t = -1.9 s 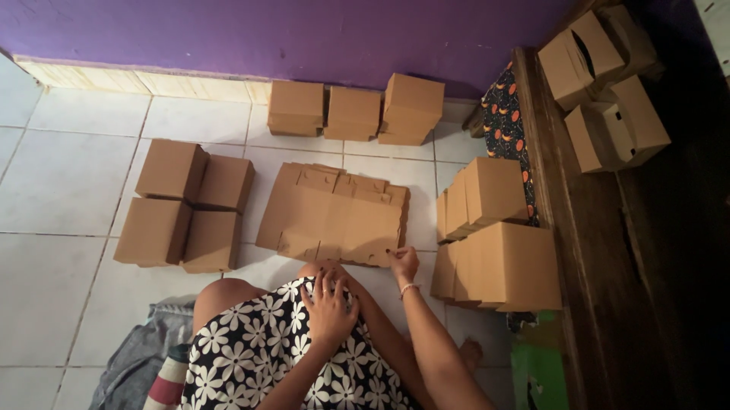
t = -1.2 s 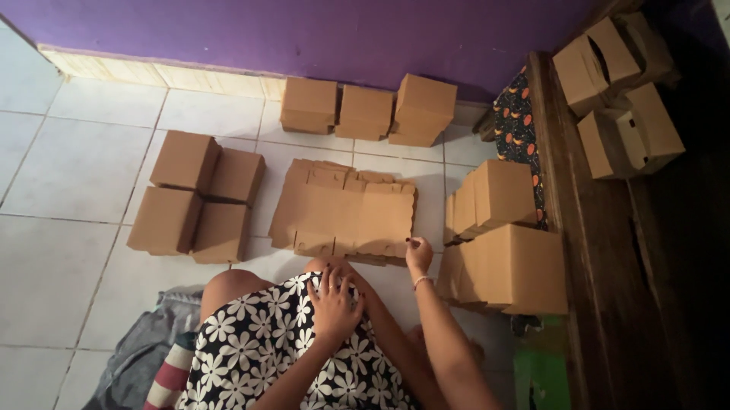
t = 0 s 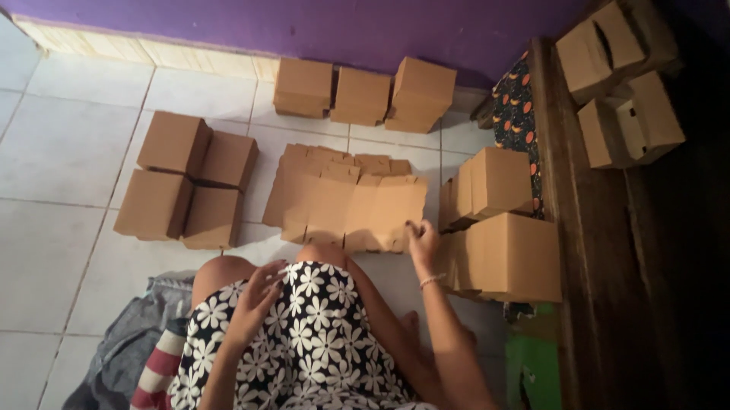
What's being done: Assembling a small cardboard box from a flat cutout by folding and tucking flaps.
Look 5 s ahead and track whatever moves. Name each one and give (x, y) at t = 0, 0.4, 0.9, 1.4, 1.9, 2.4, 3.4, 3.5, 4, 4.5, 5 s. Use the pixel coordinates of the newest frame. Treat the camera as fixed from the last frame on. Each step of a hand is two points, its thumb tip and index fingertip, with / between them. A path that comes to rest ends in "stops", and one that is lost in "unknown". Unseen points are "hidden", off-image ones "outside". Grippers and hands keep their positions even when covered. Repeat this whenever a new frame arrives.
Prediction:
flat brown cardboard box cutout: (351, 210) (376, 188) (309, 242) (302, 259) (325, 282) (316, 269) (345, 255) (348, 254) (348, 249) (359, 248) (376, 255)
left hand: (284, 286)/(284, 261) (290, 290)/(294, 262) (322, 266)/(324, 253) (290, 296)/(300, 269) (287, 290)/(307, 250) (292, 271)/(311, 280) (365, 264)/(365, 256) (365, 263)/(365, 255) (365, 267)/(373, 252) (372, 269)/(376, 256) (377, 277)/(385, 259)
right hand: (406, 223)/(416, 227) (429, 214)/(436, 202) (332, 319)/(321, 294) (375, 279)/(373, 245) (378, 259)/(374, 263) (364, 275)/(361, 275) (392, 260)/(391, 257) (390, 260)/(391, 257) (388, 260)/(392, 257) (383, 263)/(394, 272) (389, 268)/(399, 283)

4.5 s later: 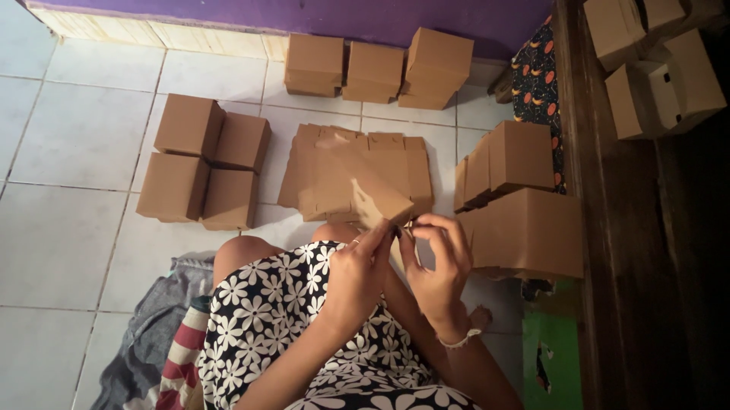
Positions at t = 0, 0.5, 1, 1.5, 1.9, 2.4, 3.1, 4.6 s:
flat brown cardboard box cutout: (380, 199) (398, 204) (369, 202) (375, 208) (371, 202) (379, 192) (407, 211) (371, 193)
left hand: (389, 236)/(393, 223) (394, 243)/(402, 225) (387, 238)/(388, 215) (393, 241)/(399, 221) (391, 256)/(396, 224) (388, 249)/(386, 211) (420, 284)/(437, 278) (396, 229)/(402, 221)
right hand: (400, 228)/(411, 236) (406, 234)/(417, 247) (410, 232)/(413, 235) (407, 232)/(407, 233) (406, 239)/(411, 233) (369, 263)/(371, 237) (498, 219)/(463, 174) (420, 224)/(413, 215)

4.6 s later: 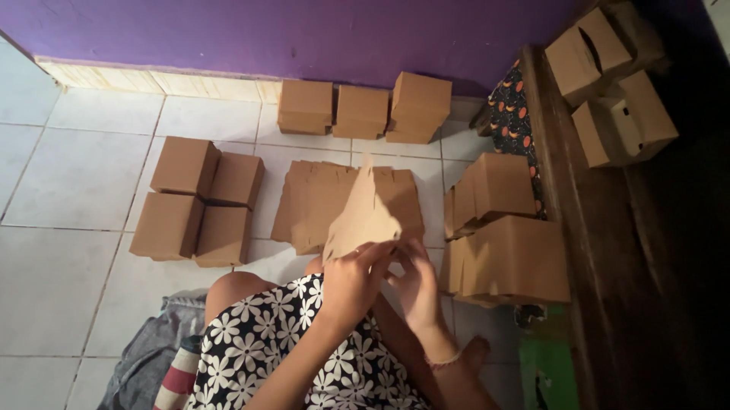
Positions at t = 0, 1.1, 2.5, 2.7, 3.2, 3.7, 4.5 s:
flat brown cardboard box cutout: (363, 222) (387, 249) (374, 232) (373, 232) (385, 235) (381, 249) (397, 187)
left hand: (387, 255)/(393, 247) (389, 296)/(390, 299) (396, 273)/(397, 281) (400, 274)/(400, 280) (385, 265)/(384, 253) (391, 235)/(399, 227) (367, 238)/(360, 222)
right hand: (410, 250)/(403, 241) (416, 277)/(415, 280) (406, 254)/(412, 256) (409, 258)/(414, 259) (432, 248)/(429, 245) (429, 234)/(418, 222) (383, 246)/(370, 221)

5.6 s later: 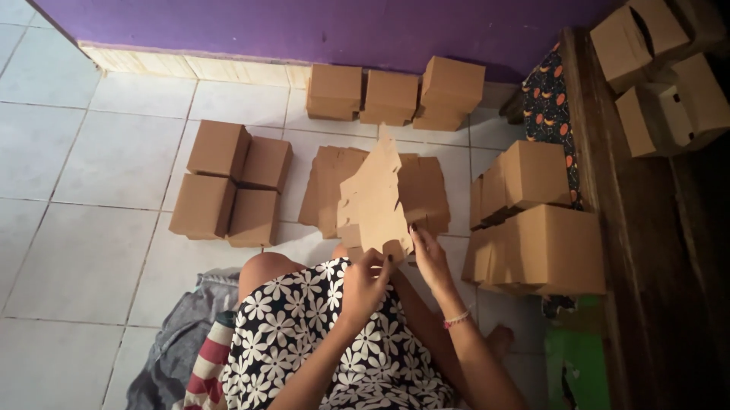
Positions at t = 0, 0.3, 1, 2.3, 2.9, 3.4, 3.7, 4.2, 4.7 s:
left hand: (391, 260)/(386, 267) (393, 264)/(390, 271) (393, 259)/(394, 262) (395, 244)/(398, 246) (399, 239)/(401, 243) (396, 245)/(398, 235) stops
right hand: (410, 229)/(409, 230) (410, 239)/(414, 236) (394, 245)/(399, 240) (406, 244)/(412, 241) (407, 243)/(415, 237) (406, 238)/(414, 234) stops

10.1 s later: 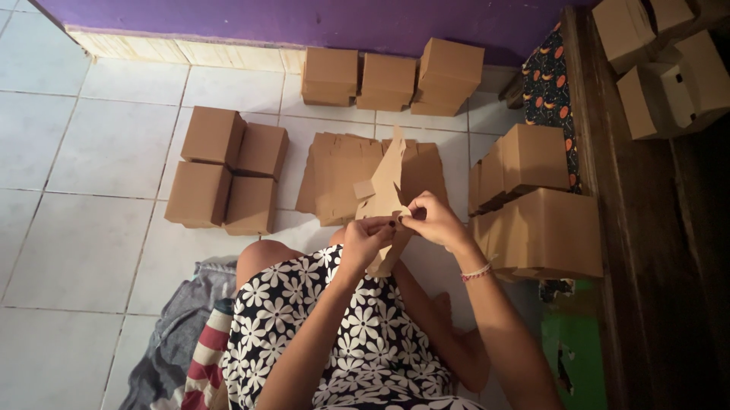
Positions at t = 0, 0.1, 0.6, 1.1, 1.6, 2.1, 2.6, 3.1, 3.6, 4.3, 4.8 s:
flat brown cardboard box cutout: (382, 197) (382, 197) (383, 198) (386, 202) (386, 204) (385, 203) (384, 203) (384, 188) (397, 195) (369, 184) (370, 181)
left hand: (393, 226)/(394, 220) (391, 230)/(392, 221) (390, 232)/(390, 223) (389, 233)/(389, 224) (390, 231)/(390, 224) (386, 230)/(390, 220) (385, 226)/(391, 219) (393, 237)/(390, 224) (364, 227)/(332, 198) (331, 216)/(293, 183) (323, 229)/(288, 190)
right hand: (400, 221)/(409, 218) (401, 219)/(410, 217) (405, 217)/(406, 226) (401, 218)/(406, 223) (393, 221)/(398, 224) (394, 221)/(398, 220) (392, 220)/(400, 213) (411, 193)/(411, 198) (420, 212)/(434, 192) (421, 248)/(424, 207) (433, 214)/(427, 209)

